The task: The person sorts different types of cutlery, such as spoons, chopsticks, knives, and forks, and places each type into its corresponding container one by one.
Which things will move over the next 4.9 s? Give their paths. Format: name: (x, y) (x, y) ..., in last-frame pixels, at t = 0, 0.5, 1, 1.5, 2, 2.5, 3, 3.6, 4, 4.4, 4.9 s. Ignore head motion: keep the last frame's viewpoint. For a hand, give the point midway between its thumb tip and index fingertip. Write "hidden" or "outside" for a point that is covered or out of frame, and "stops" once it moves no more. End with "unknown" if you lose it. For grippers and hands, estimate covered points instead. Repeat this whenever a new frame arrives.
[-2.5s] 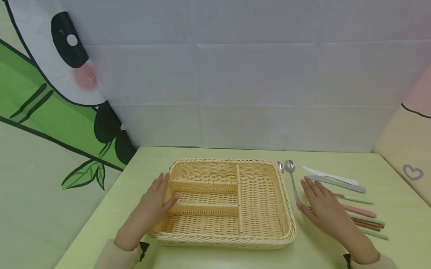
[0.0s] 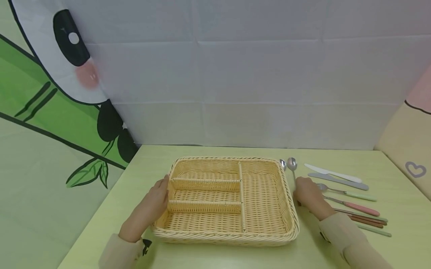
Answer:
long metal spoon: (295, 179) (294, 178) (294, 179) (293, 179) (293, 179) (295, 179) (298, 176) (299, 173) (296, 170) (289, 170) (281, 171)
right hand: (293, 192) (287, 193) (286, 193) (286, 191) (286, 192) (294, 190) (296, 188) (297, 187) (296, 185) (288, 184) (280, 185)

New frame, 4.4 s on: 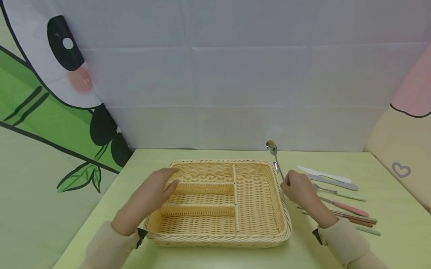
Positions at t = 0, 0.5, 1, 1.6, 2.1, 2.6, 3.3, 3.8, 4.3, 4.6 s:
long metal spoon: (281, 172) (273, 172) (266, 173) (256, 177) (250, 179) (247, 180) (249, 181) (246, 188) (244, 196) (245, 199)
left hand: (174, 176) (189, 174) (208, 173) (226, 177) (237, 175) (240, 175) (242, 174) (239, 179) (238, 189) (238, 192)
right hand: (280, 185) (273, 187) (267, 188) (258, 192) (252, 195) (250, 196) (249, 195) (259, 191) (274, 181) (278, 182)

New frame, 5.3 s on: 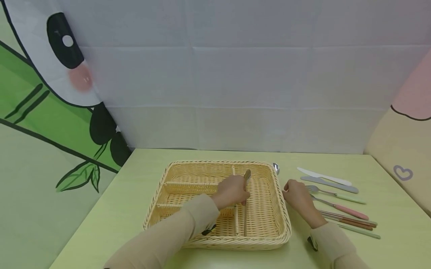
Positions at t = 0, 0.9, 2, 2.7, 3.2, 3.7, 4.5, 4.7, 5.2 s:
long metal spoon: (277, 170) (277, 170) hidden hidden (284, 182) (289, 180) (285, 178) (282, 178) (274, 176)
left hand: (238, 198) (240, 186) (235, 194) (239, 197) (239, 194) (240, 187) (246, 176) (248, 175) (255, 171)
right hand: (277, 190) (280, 193) (276, 192) (277, 194) (285, 196) (288, 196) (284, 192) (280, 191) (274, 191)

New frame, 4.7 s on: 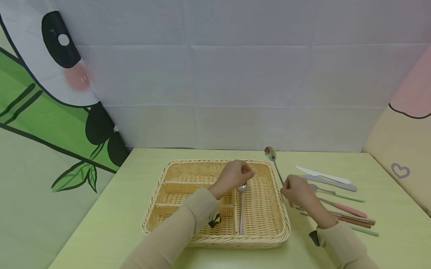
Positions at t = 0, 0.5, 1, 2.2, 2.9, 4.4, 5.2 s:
long metal spoon: (281, 177) (272, 175) (268, 177) (262, 178) (253, 190) (249, 204) (247, 210)
green-handled metal chopstick: (353, 227) (353, 227) (353, 227) (353, 227) (353, 227) (353, 227) (326, 221)
left hand: (247, 174) (254, 170) (256, 169) (253, 170) (244, 183) (244, 195) (241, 195)
right hand: (279, 190) (273, 189) (268, 190) (259, 190) (272, 190) (323, 217) (331, 222)

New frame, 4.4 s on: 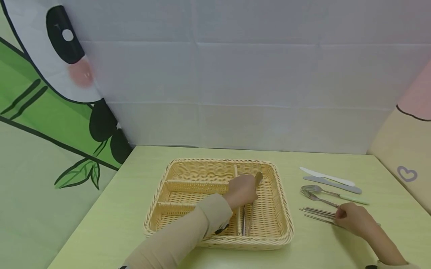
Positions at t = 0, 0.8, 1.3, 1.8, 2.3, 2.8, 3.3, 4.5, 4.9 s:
green-handled metal chopstick: (331, 222) (336, 225) (335, 226) (335, 226) (333, 221) (335, 215) (338, 210) (316, 202) (304, 201)
left hand: (247, 195) (244, 196) (247, 189) (246, 195) (249, 197) (248, 197) (251, 192) (264, 185) (267, 185)
right hand: (327, 219) (336, 225) (335, 226) (336, 226) (332, 222) (327, 217) (323, 213) (301, 202) (291, 201)

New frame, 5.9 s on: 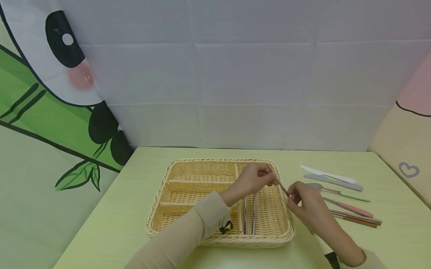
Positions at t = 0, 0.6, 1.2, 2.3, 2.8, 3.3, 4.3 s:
green-handled metal chopstick: (289, 196) (286, 190) (264, 181) (217, 178) (201, 203) (223, 208) hidden
left hand: (269, 178) (267, 171) (248, 161) (218, 161) (217, 189) (214, 212) (210, 227)
right hand: (283, 197) (282, 192) (296, 192) (320, 199) (327, 206) (333, 212) (336, 218)

